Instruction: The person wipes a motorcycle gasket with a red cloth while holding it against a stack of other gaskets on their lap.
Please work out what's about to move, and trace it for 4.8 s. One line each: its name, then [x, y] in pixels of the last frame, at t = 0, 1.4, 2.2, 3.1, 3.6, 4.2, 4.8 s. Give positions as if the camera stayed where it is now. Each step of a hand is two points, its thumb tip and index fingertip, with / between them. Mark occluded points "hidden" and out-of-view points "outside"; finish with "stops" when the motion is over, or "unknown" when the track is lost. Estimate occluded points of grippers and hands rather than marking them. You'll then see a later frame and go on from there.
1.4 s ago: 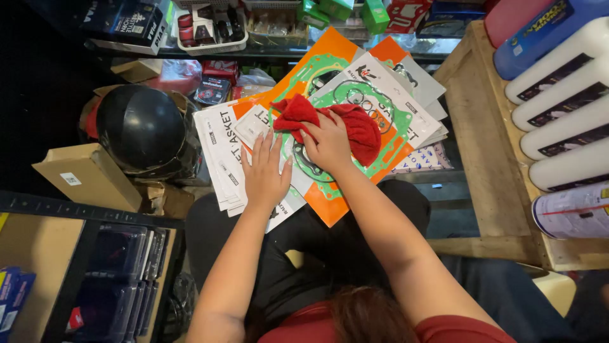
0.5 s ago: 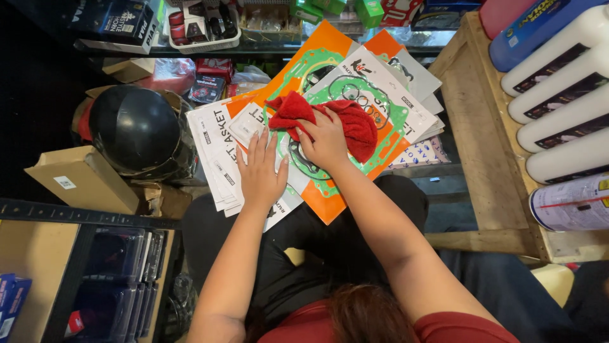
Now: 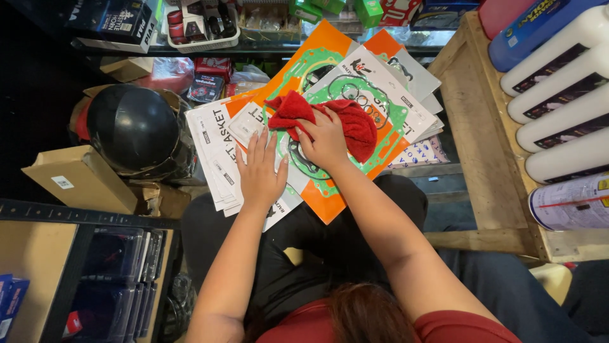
red cloth: [335, 123] [359, 86] [377, 80] stops
right hand: [294, 129]/[293, 121] [334, 74]/[353, 63] [346, 68]/[354, 60] [347, 73]/[360, 68] stops

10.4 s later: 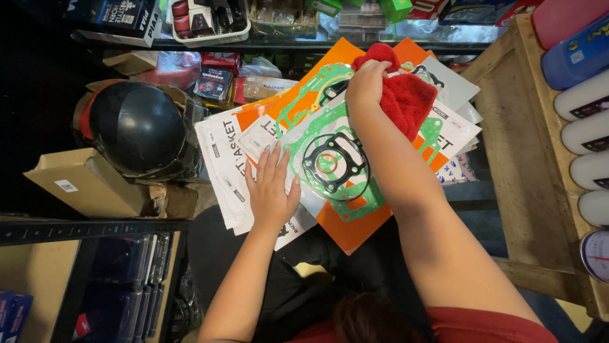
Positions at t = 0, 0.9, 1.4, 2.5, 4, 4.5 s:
red cloth: [398, 93] [398, 90] [368, 110] [391, 141] stops
right hand: [365, 82]/[376, 79] [363, 73]/[367, 75] [338, 117]/[340, 120] [348, 134]/[358, 113] [359, 128]/[370, 108] [357, 132]/[361, 123]

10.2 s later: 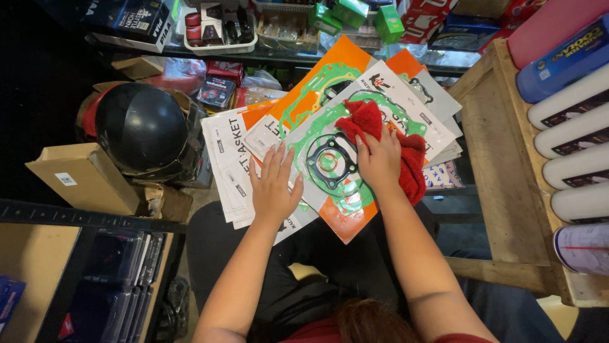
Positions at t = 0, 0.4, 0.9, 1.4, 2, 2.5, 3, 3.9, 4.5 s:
red cloth: [385, 146] [385, 146] [385, 145] [384, 145] [384, 146] [384, 145] [351, 184] [351, 157] [352, 161]
right hand: [356, 137]/[357, 134] [356, 137]/[359, 134] [356, 136]/[358, 135] [356, 137]/[358, 134] [357, 137]/[359, 134] [354, 137]/[357, 134] [308, 195]/[306, 181] [343, 154]/[346, 132] [334, 162]/[347, 135]

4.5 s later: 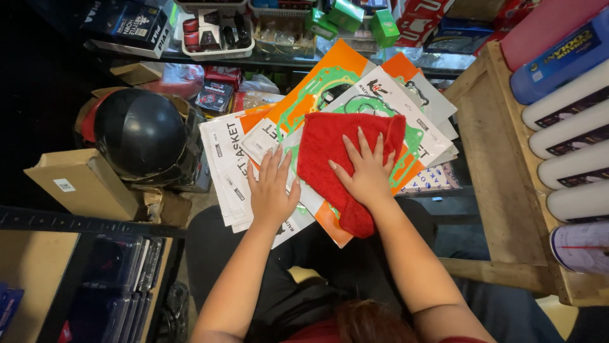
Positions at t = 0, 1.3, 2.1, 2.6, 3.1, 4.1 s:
red cloth: [348, 164] [392, 161] [358, 178] [343, 191] [338, 200] [324, 153]
stack of packaged gaskets: [328, 144] [330, 148] [337, 153] stops
left hand: [297, 179]/[291, 153] [303, 177]/[291, 154] [321, 104]/[313, 99] [327, 113]/[319, 105] [326, 132]/[326, 109] [288, 170]/[282, 141]
right hand: [331, 166]/[343, 139] [385, 162]/[403, 145] [354, 190]/[370, 165] [334, 225]/[353, 193] [339, 187]/[333, 166] [306, 131]/[320, 112]

